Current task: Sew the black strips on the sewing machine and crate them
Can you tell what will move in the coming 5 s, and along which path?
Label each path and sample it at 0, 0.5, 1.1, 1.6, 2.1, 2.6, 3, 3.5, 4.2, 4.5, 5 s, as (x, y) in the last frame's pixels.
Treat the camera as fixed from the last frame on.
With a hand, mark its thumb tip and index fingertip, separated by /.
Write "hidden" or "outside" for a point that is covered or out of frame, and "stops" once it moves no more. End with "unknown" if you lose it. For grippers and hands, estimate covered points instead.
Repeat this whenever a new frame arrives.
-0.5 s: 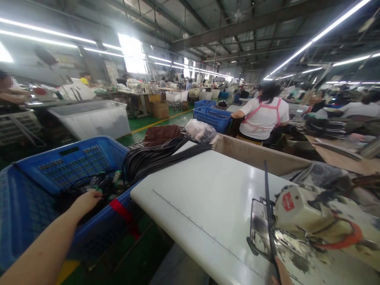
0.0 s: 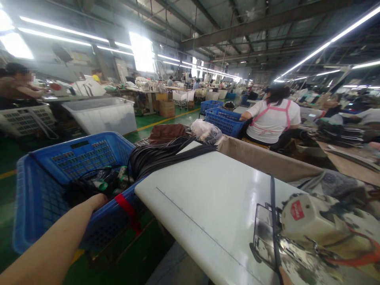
black strip: hidden hidden (274, 257) (277, 274) (276, 249) (275, 214) (277, 195) (279, 190) (273, 190) (250, 190) (239, 193)
left hand: (120, 194)/(109, 200) (121, 179)/(123, 178) (229, 232)/(238, 230) (271, 279)/(278, 267) outside/(278, 261) outside/(278, 262) (275, 276)/(275, 253) (270, 261)/(275, 246) (275, 228)/(281, 225) (265, 231)/(266, 230) (259, 231)/(263, 234)

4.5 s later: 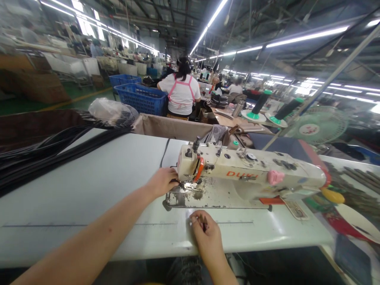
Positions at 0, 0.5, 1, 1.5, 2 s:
black strip: (163, 157) (154, 164) (155, 170) (161, 180) (154, 186)
small thread snips: (202, 222) (200, 222) (201, 223) (201, 225) (225, 249)
left hand: (178, 182)/(179, 180) (174, 184)/(178, 184) (176, 195)/(180, 191) (182, 204)/(182, 192) (179, 221)/(181, 198)
right hand: (193, 216)/(191, 221) (193, 216)/(190, 221) (193, 217)/(190, 221) (193, 219)/(190, 222) (215, 237)/(208, 243)

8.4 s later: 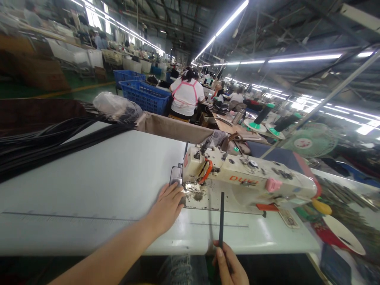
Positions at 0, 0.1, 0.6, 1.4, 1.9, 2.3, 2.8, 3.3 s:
black strip: (185, 150) (185, 151) (186, 149) hidden hidden (181, 151) (160, 152) (144, 163)
black strip: (221, 226) (221, 226) (197, 225) (184, 217) (184, 216) (185, 210) (184, 199) (183, 191)
small thread snips: hidden hidden hidden hidden hidden hidden (179, 211) (162, 196)
left hand: (181, 202)/(185, 195) (181, 202)/(186, 195) (177, 184)/(182, 179) (181, 173)/(187, 167) (181, 171)/(188, 165) (180, 164)/(180, 165) (165, 169)/(161, 171) (149, 189)/(145, 188)
right hand: (217, 249)/(213, 244) (216, 249)/(211, 243) (197, 248)/(198, 228) (185, 233)/(184, 218) (186, 231)/(184, 215) (192, 225)/(190, 211) (179, 212)/(175, 214) (165, 189)/(157, 202)

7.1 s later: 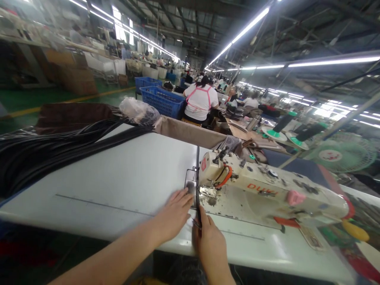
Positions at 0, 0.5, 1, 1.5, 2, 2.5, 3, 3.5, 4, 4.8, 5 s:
black strip: (198, 203) (198, 195) (197, 174) (199, 160) (200, 155) (201, 154) (200, 153) (183, 161) (180, 165) (178, 164) (177, 164)
small thread snips: (197, 223) (217, 222) (217, 222) (215, 224) (213, 224) (213, 226) (214, 228) (212, 228) stops
left hand: (188, 212)/(196, 200) (202, 225)/(202, 201) (194, 217)/(200, 205) (197, 212)/(198, 198) (196, 205)/(198, 194) (193, 201)/(197, 193) (198, 180)/(204, 176) (190, 185)/(192, 185) (188, 187)/(188, 189) (181, 185)/(181, 188) (183, 186)/(184, 187)
right hand: (200, 221)/(200, 207) (207, 213)/(203, 213) (207, 215)/(203, 217) (207, 216)/(203, 219) (206, 217)/(202, 219) (207, 219)/(201, 222) (207, 219)/(202, 221) (207, 219)/(201, 220) (206, 221)/(201, 220) stops

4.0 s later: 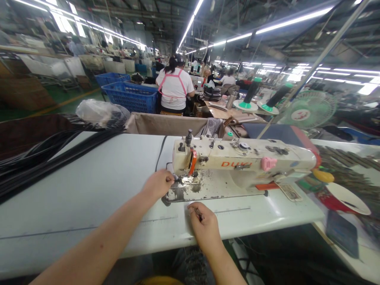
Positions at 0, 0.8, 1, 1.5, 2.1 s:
black strip: (158, 161) (154, 160) (154, 160) (153, 161) (149, 160)
left hand: (171, 180)/(172, 182) (163, 180)/(164, 183) (165, 181)/(167, 182) (164, 181)/(167, 182) (161, 180)/(169, 180)

